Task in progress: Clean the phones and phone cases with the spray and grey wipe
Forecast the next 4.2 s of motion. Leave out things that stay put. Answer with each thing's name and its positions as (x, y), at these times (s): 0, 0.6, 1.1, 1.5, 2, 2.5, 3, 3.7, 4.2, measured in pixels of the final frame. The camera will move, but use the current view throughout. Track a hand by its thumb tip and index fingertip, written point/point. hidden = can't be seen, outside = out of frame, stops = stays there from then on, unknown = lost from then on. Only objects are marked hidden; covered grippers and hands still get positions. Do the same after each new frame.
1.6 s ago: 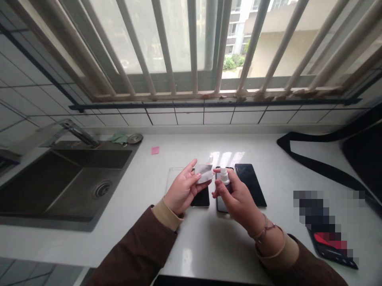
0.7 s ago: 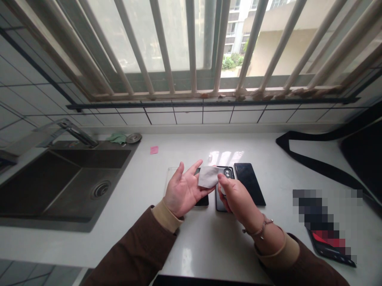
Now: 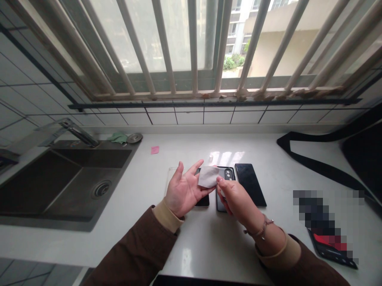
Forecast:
grey wipe: (208, 176) (200, 174) (195, 171) (196, 171) (203, 171) (208, 176) (220, 168) (214, 173) (215, 172)
small spray bottle with blue label: (222, 191) (230, 156) (203, 148) (198, 149) stops
clear phone case: (172, 180) (172, 180) (172, 180) (172, 180) (172, 180) (172, 180) (176, 188) (188, 176) (189, 179)
left hand: (184, 160)/(206, 160) (203, 173)/(201, 162) (190, 168)/(197, 159) (191, 169)/(196, 158) (196, 173)/(203, 157) (200, 173)/(206, 159) (171, 172)/(164, 176) (190, 167)/(192, 167) (184, 161)/(194, 164)
right hand: (217, 175)/(225, 201) (230, 144)/(225, 153) (198, 146)/(202, 146) (196, 147)/(200, 142) (215, 150)/(205, 162) (214, 166)/(205, 168) (227, 162)/(223, 162) (221, 165)/(215, 167) (219, 166)/(214, 167)

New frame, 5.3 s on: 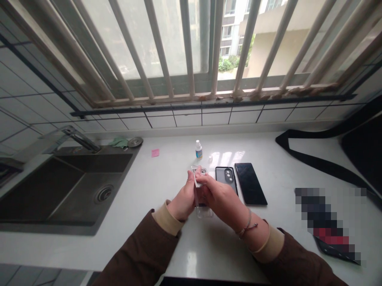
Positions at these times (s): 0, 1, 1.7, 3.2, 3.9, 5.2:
grey wipe: (198, 181) (202, 179) (190, 196) (190, 200) (203, 173) (198, 197)
clear phone case: (203, 195) (204, 195) (190, 182) (186, 181) (200, 195) (186, 178)
left hand: (192, 170)/(205, 166) (198, 171)/(217, 174) (179, 164)/(190, 160) (178, 163)/(193, 162) (194, 168)/(212, 168) (186, 166)/(189, 160)
right hand: (205, 187)/(195, 180) (209, 184)/(197, 173) (199, 201)/(192, 200) (198, 205)/(181, 204) (210, 183)/(198, 171) (200, 190)/(190, 192)

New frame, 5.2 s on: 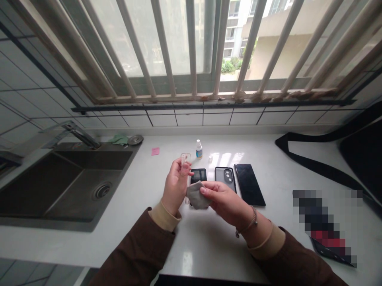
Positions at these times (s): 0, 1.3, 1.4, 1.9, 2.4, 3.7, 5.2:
grey wipe: (198, 195) (216, 172) (217, 169) (199, 178) (200, 186) (212, 170) (192, 187)
clear phone case: (186, 176) (193, 187) (198, 193) (189, 181) (179, 175) (198, 190) (184, 172)
left hand: (186, 165)/(189, 159) (191, 165)/(205, 172) (197, 170)/(208, 176) (185, 167)/(191, 165) (173, 159)/(178, 156) (197, 171)/(215, 180) (182, 160)/(182, 165)
right hand: (200, 189)/(190, 191) (219, 169)/(213, 167) (220, 168)/(213, 163) (204, 185)/(195, 173) (201, 183)/(193, 179) (215, 176)/(209, 166) (203, 197)/(188, 190)

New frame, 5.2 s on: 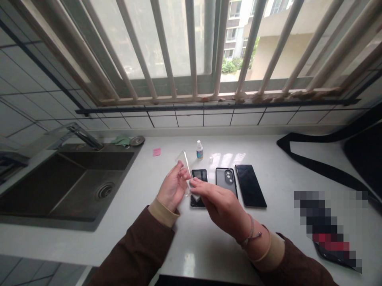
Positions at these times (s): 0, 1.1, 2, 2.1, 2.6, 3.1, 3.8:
grey wipe: (192, 188) (196, 180) (204, 186) (219, 172) (193, 185) (179, 208) (191, 181)
clear phone case: (184, 173) (198, 200) (188, 189) (191, 192) (193, 200) (183, 184) (192, 195)
left hand: (182, 161)/(183, 166) (192, 168)/(213, 176) (182, 163)/(201, 170) (185, 163)/(206, 172) (190, 167)/(210, 172) (174, 162)/(192, 162) (185, 165)/(204, 172)
right hand: (203, 197)/(188, 191) (206, 190)/(191, 178) (214, 181)/(204, 174) (225, 171)/(217, 163) (204, 195)/(188, 185) (191, 221)/(172, 218) (200, 197)/(184, 185)

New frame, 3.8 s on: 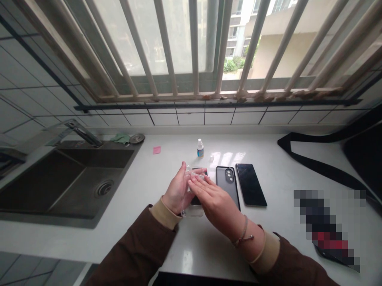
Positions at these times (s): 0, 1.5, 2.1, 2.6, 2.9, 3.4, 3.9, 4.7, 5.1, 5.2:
grey wipe: (192, 179) (189, 193) (185, 205) (184, 209) (188, 201) (190, 217) stops
clear phone case: (193, 193) (188, 183) (178, 174) (174, 183) (174, 186) (178, 183) (179, 186) (176, 179) stops
black phone with silver edge: (203, 184) (203, 184) (203, 184) (203, 184) (203, 184) (203, 184) (203, 184) (206, 186) (211, 186) (215, 187)
left hand: (186, 163)/(205, 170) (175, 159)/(196, 164) (183, 164)/(172, 161) (180, 174)/(166, 173) (177, 177)/(167, 174) (184, 169)/(174, 165) (183, 173)/(177, 168) (202, 169)/(199, 170) (206, 168)/(199, 169) (206, 168)/(199, 169)
right hand: (201, 195)/(186, 183) (197, 205)/(180, 198) (198, 210)/(182, 203) (196, 212)/(181, 207) (198, 207)/(184, 200) (197, 220)/(186, 217) (197, 220)/(189, 219) (196, 216)/(194, 215) stops

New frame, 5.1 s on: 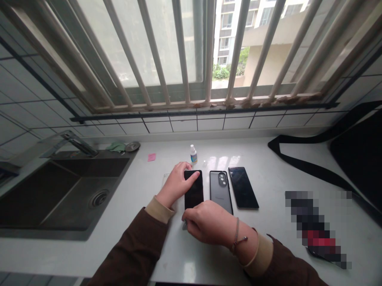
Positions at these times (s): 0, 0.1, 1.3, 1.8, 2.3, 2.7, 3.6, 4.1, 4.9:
grey wipe: (184, 225) (185, 225) (193, 180) (179, 199) (182, 218) (201, 172) (182, 210) (189, 187) (213, 169)
black phone with silver edge: (193, 190) (194, 191) (193, 207) (178, 192) (177, 188) (184, 204) (178, 191) (181, 197) (178, 206)
left hand: (198, 173)/(192, 174) (198, 173)/(191, 175) (193, 172)/(210, 173) (174, 168)/(195, 175) (170, 166)/(189, 171) (191, 171)/(206, 182) (174, 165)/(191, 172) (179, 167)/(196, 173) (185, 169)/(205, 185)
right hand: (189, 222)/(188, 223) (189, 223)/(188, 223) (202, 187)/(189, 176) (190, 208)/(174, 200) (187, 216)/(172, 219) (206, 182)/(197, 171) (192, 210)/(178, 205) (199, 193)/(185, 186) (218, 172)/(211, 166)

